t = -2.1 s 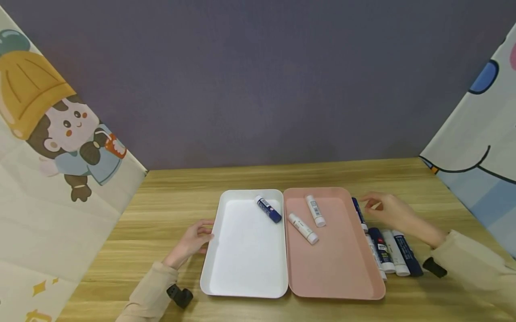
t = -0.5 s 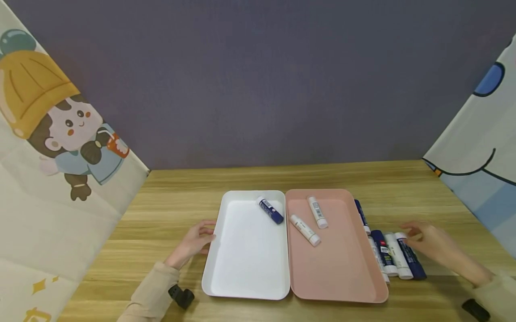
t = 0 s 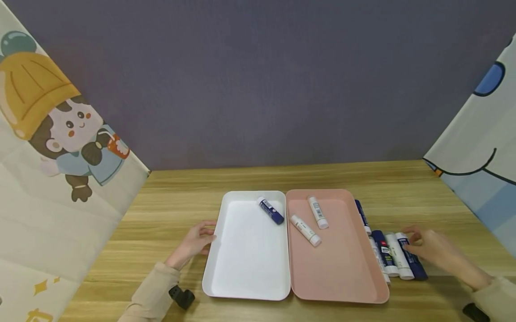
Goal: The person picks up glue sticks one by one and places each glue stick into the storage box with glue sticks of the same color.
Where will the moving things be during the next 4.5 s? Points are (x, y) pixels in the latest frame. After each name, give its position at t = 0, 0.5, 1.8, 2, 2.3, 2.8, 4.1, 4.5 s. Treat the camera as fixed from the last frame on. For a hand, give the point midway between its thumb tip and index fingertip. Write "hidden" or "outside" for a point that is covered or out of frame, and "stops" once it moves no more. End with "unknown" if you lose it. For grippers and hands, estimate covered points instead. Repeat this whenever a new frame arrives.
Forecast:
blue glue stick: (412, 257) (413, 256) (416, 255) (415, 254) (416, 253) (416, 248) (371, 222) (349, 218)
right hand: (410, 240) (411, 242) (412, 240) (412, 239) (412, 238) (413, 234) (363, 209) (339, 206)

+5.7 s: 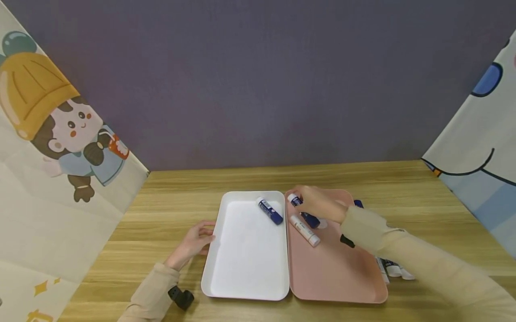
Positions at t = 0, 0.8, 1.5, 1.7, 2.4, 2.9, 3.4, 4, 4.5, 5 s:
blue glue stick: hidden (280, 209) (268, 210) (264, 211) (258, 222) (258, 224) (270, 216) stops

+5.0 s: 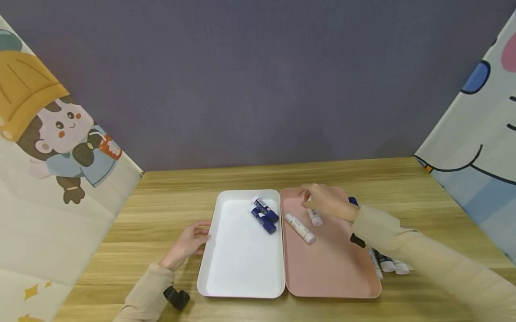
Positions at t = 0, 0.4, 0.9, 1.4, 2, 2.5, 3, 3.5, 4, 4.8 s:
white glue stick: (400, 266) (400, 266) (400, 266) (400, 266) (400, 266) (400, 266) (400, 266) (392, 268) (393, 267) (390, 255)
right hand: (303, 201) (323, 198) (349, 205) (373, 216) (391, 231) (397, 242) (396, 248) (396, 249) (397, 247) (396, 235)

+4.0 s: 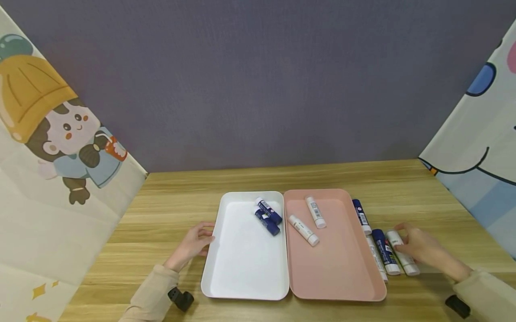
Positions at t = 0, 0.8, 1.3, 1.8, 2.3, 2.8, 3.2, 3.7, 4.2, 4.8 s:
white glue stick: (403, 253) (401, 242) (390, 229) (374, 219) (360, 213) (346, 209) (340, 210) (336, 212) stops
right hand: (402, 240) (400, 229) (387, 216) (372, 206) (356, 200) (344, 198) (338, 199) (335, 206) (333, 207) (333, 200)

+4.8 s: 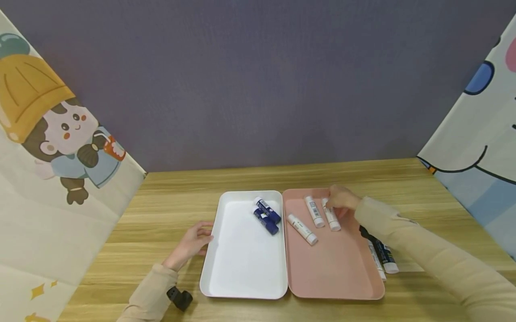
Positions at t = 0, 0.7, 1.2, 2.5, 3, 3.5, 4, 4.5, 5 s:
white glue stick: (331, 215) (343, 211) stops
blue glue stick: (360, 222) (360, 222) (360, 222) (360, 222) (360, 222) (360, 214) (360, 214) (359, 211) (360, 206)
right hand: (332, 204) (332, 196) (340, 193) (364, 199) (363, 206) (361, 207) (360, 208) (363, 204) (363, 199)

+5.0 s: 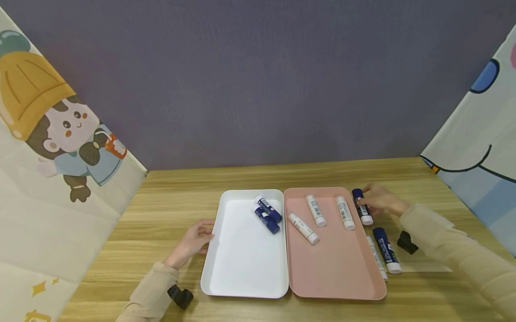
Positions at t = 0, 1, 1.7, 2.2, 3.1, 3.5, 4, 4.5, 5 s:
blue glue stick: (363, 207) (358, 198) (339, 194) (319, 196) (286, 203) (275, 208) (265, 213) (260, 218) (259, 225)
right hand: (365, 198) (360, 189) (339, 184) (318, 186) (284, 195) (272, 200) (261, 207) (256, 215) (256, 222)

